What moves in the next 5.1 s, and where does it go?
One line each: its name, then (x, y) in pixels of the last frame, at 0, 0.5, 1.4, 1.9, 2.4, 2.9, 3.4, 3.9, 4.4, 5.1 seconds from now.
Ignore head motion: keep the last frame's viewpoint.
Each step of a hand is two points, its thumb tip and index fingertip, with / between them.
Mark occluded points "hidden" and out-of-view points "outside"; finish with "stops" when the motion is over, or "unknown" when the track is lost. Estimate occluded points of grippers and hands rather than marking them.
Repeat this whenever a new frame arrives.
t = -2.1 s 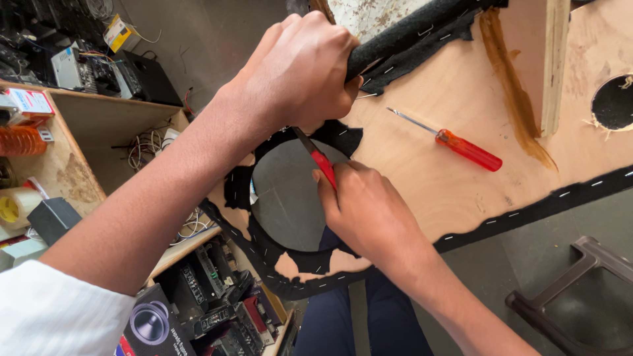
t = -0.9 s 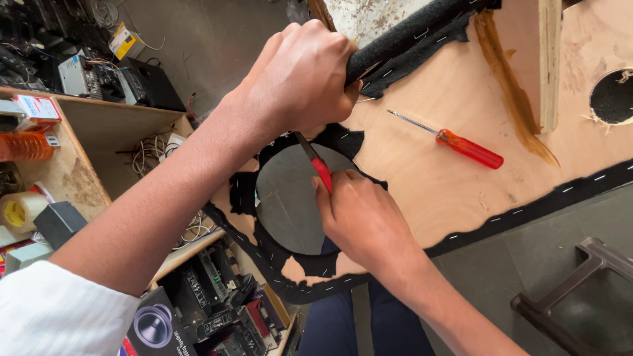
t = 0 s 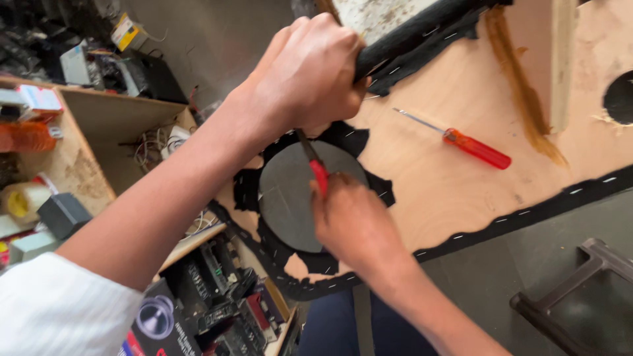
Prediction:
left hand: (358, 79)/(338, 69) (358, 80)/(339, 70) (357, 83)/(338, 74) (361, 80)/(345, 70) (361, 80)/(345, 67) (361, 81)/(345, 69) (365, 72)/(349, 57) (364, 71)/(350, 60) stops

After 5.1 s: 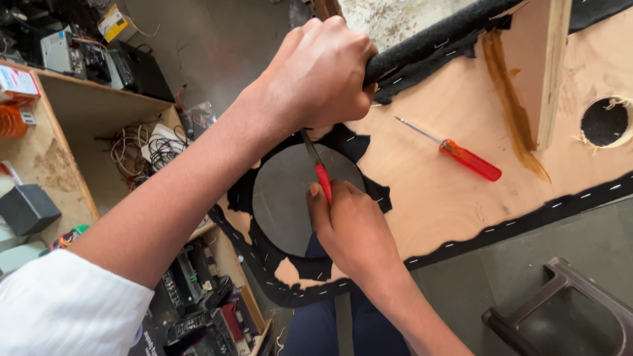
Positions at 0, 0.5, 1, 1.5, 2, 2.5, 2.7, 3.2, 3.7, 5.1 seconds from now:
red-handled pliers: (320, 170) (318, 170) (304, 186) (303, 178) (304, 179) (296, 178) (300, 179) (302, 175) (297, 178) (296, 174)
left hand: (367, 84)/(354, 72) (376, 108)/(348, 74) (373, 96)/(354, 71) (373, 97)/(352, 72) (366, 95)/(349, 76) (369, 83)/(348, 66) (369, 83)/(347, 67) (369, 82)/(348, 69) (376, 80)/(346, 70) (370, 79)/(346, 68)
right hand: (315, 186)/(330, 206) (314, 187)/(329, 209) (301, 200)/(313, 221) (299, 194)/(311, 211) (301, 197)/(314, 206) (296, 199)/(305, 204) (299, 197)/(308, 210) (298, 191)/(312, 205) (291, 194)/(305, 191) (289, 193)/(307, 188)

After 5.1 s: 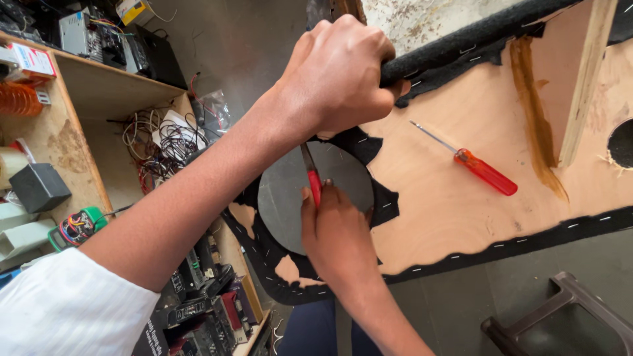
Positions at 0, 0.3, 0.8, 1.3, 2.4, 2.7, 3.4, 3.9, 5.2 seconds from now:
red-handled pliers: (313, 176) (313, 178) (313, 177) (301, 185) (293, 185) (302, 183) (293, 183) (289, 200) (281, 191)
right hand: (306, 194)/(323, 191) (307, 197)/(325, 192) (310, 195)/(323, 207) (298, 203)/(310, 219) (289, 204)/(303, 213) (295, 200)/(310, 203) (290, 202)/(305, 209) (287, 216)/(299, 227) (279, 209)/(292, 216)

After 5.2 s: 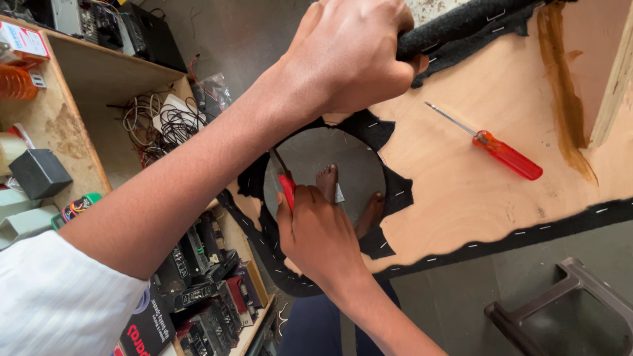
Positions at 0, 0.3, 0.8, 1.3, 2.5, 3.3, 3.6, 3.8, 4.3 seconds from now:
left hand: (412, 62)/(394, 49) (410, 61)/(395, 45) (414, 64)/(396, 50) (408, 62)/(394, 49) (413, 79)/(365, 104) (411, 76)/(362, 99) (414, 75)/(366, 98) (414, 76)/(369, 97) (419, 77)/(373, 97)

